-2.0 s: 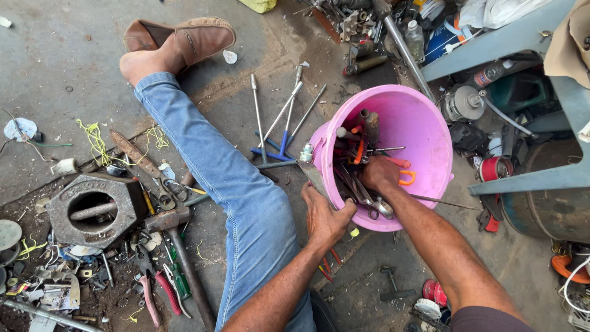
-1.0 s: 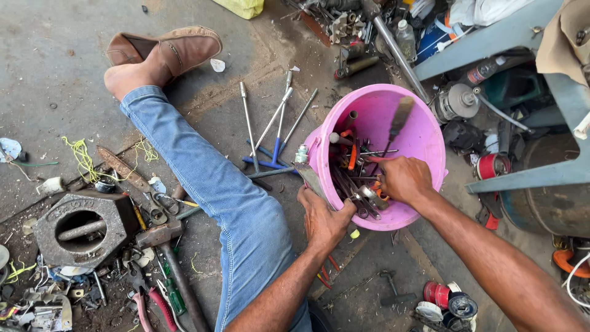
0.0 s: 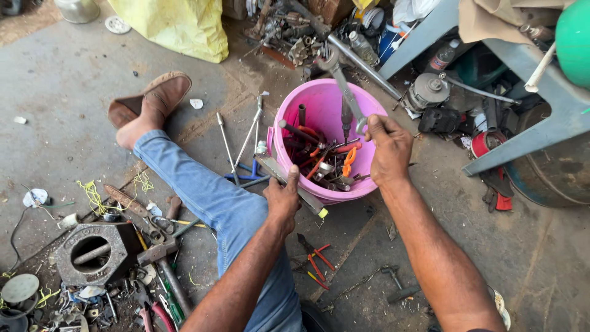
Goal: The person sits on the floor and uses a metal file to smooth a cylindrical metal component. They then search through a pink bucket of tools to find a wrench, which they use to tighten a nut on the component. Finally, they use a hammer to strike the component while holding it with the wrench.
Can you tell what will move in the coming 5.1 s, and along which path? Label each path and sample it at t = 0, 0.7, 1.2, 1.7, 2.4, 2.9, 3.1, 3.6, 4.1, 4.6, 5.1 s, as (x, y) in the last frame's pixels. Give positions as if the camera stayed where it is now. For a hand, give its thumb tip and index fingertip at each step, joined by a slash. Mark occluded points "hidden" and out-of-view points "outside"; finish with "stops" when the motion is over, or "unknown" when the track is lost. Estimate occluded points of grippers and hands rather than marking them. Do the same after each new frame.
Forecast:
square metal bar with threaded fitting: (289, 183) (249, 170) (126, 224) (35, 242) (18, 256) (27, 257) (29, 261) (37, 274) (45, 288) (24, 305) (106, 262)
small open-ended wrench: (345, 89) (321, 131) (202, 148) (113, 236) (26, 254) (34, 263) (38, 262) (29, 264) outside outside (145, 240)
left hand: (295, 168)/(286, 175) (248, 162)/(247, 158) (110, 215)/(141, 207) (40, 255)/(58, 239) (28, 276)/(46, 264) (45, 273)/(34, 277) (45, 278)/(25, 278) (36, 276)/(63, 265) (36, 283)/(75, 267) (11, 298)/(61, 273) (113, 266)/(126, 249)
right hand: (371, 119)/(368, 118) (353, 150)/(348, 152) (258, 170)/(253, 180) (159, 265)/(145, 225) (99, 253)/(92, 231) (103, 256)/(101, 238) (109, 257)/(109, 247) (103, 242)/(92, 243) (77, 246)/(80, 237) (51, 263)/(54, 260) (180, 231)/(183, 229)

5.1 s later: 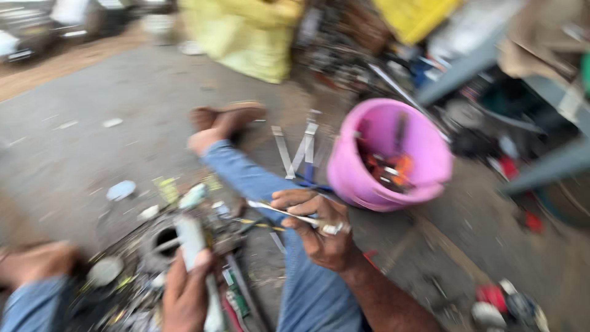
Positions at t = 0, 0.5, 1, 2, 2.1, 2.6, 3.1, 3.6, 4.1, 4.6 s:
square metal bar with threaded fitting: (196, 254) (328, 225) (351, 195) (331, 197) (330, 196) (329, 195) (329, 195) (329, 194) (323, 193) (432, 166)
pink bucket of tools: (391, 155) (391, 155) (393, 157) (387, 169) (386, 169) (386, 166) (386, 166) (386, 165) (380, 170) (426, 203)
small open-ended wrench: (295, 216) (418, 198) (406, 199) (402, 247) (416, 271) (437, 229) (409, 240) (383, 250) stops
left hand: (205, 256)/(209, 244) (340, 207)/(329, 210) (374, 186)/(363, 191) (356, 204)/(338, 193) (354, 204)/(336, 192) (352, 200)/(333, 190) (353, 200)/(336, 190) (352, 200)/(336, 190) (348, 201)/(330, 188) (432, 189)/(423, 166)
right hand: (294, 218)/(299, 216) (407, 208)/(402, 204) (401, 206)/(393, 212) (401, 247)/(394, 248) (412, 267)/(408, 265) (439, 236)/(431, 236) (384, 246)/(381, 249) (403, 236)/(401, 230) (415, 143)/(426, 130) (465, 235)/(458, 230)

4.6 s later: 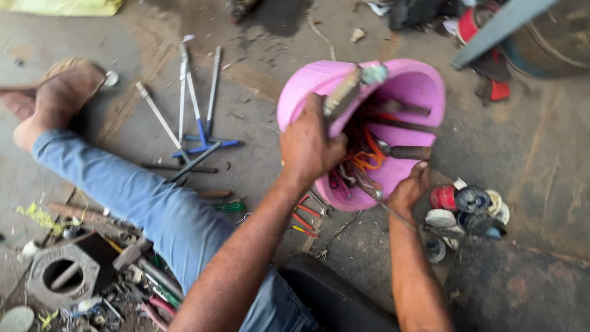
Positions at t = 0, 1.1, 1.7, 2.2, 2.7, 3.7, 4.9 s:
square metal bar with threaded fitting: (338, 98) (248, 110) (241, 133) (239, 138) (218, 141) (215, 148) (212, 127)
pink bucket of tools: (364, 132) (333, 96) (311, 90) (303, 95) (283, 89) (268, 85) (259, 76)
left hand: (339, 136)/(324, 102) (276, 132)/(250, 123) (268, 143)/(246, 140) (266, 146)/(243, 143) (251, 146)/(225, 142) (245, 148)/(219, 148) (241, 128)/(217, 131)
right hand: (422, 159)/(417, 150) (412, 84)/(404, 88) (428, 83)/(424, 83) (290, 152)/(296, 152) (290, 151)/(301, 136) (285, 135)/(284, 125) (299, 86)/(302, 79)

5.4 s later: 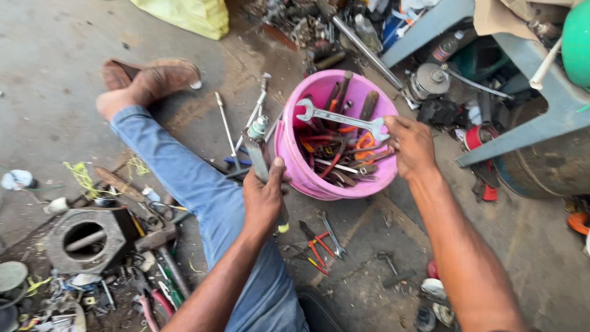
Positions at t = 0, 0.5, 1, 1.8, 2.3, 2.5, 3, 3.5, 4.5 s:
square metal bar with threaded fitting: (263, 171) (131, 236) (102, 260) (93, 277) (89, 315) (90, 322) (92, 331) (106, 322) (118, 281)
shiny open-ended wrench: (341, 119) (193, 214) (182, 259) (151, 274) (130, 273) (135, 268) (159, 247) (119, 230) (65, 213)
left hand: (279, 160)/(282, 167) (163, 222)/(170, 201) (135, 259)/(135, 233) (82, 266)/(117, 246) (53, 295)/(94, 243) (48, 301)/(90, 248) (46, 309)/(99, 277) (72, 297)/(110, 260) (83, 260)/(120, 253)
right hand: (389, 119)/(384, 121) (242, 219)/(232, 227) (178, 264)/(171, 249) (148, 275)/(156, 269) (133, 279)/(141, 272) (139, 275)/(149, 265) (155, 250)/(164, 237) (115, 228)/(112, 218) (49, 216)/(52, 205)

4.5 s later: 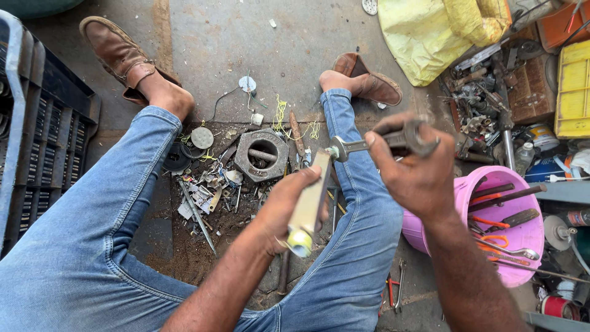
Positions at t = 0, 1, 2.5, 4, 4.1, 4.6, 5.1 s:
square metal bar with threaded fitting: (312, 198) (317, 189) (319, 186) (292, 181) (291, 182) (292, 185) (283, 190)
shiny open-ended wrench: (380, 142) (326, 231) (332, 237) (314, 224) (312, 223) (313, 218) (324, 209)
left hand: (314, 169)/(322, 182) (334, 198)/(335, 193) (319, 180)/(338, 180) (283, 149)/(303, 159) (283, 150)/(302, 159) (284, 150)/(305, 155) (281, 154)/(292, 163)
right hand: (371, 137)/(377, 132) (343, 265)/(322, 236) (335, 239)/(332, 212) (313, 242)/(317, 208) (314, 240)/(316, 208) (328, 229)/(315, 206) (330, 228)/(326, 200)

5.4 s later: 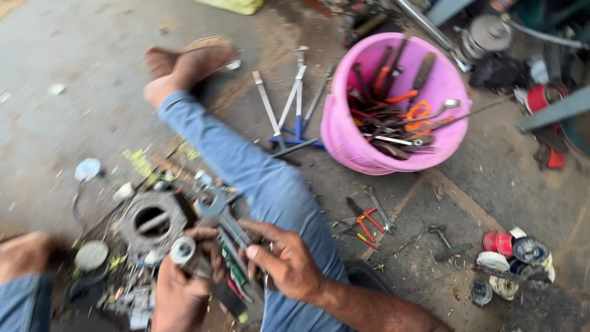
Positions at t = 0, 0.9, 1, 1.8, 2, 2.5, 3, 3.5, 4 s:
square metal bar with threaded fitting: (207, 275) (360, 190) (362, 192) (380, 180) (377, 155) (328, 204) outside outside outside
shiny open-ended wrench: (236, 235) (374, 197) (370, 196) (382, 149) (399, 156) hidden hidden hidden hidden
large dull open-ended wrench: hidden hidden hidden (409, 139) (444, 126) (372, 152) (234, 261) (139, 250) (108, 263)
left hand: (211, 255)/(214, 233) (375, 179)/(368, 179) (370, 178)/(368, 178) (386, 147)/(388, 147) (397, 141)/(397, 138) (340, 162)/(327, 135) (128, 291)/(131, 263) outside (14, 244)/(24, 211)
right hand: (251, 250)/(238, 226) (429, 145)/(425, 137) (399, 146)/(398, 142) (420, 136)/(426, 135) (469, 112)/(471, 110) (460, 148)/(444, 160) (325, 246)/(295, 274) (234, 243)/(200, 281) (166, 267)/(123, 297)

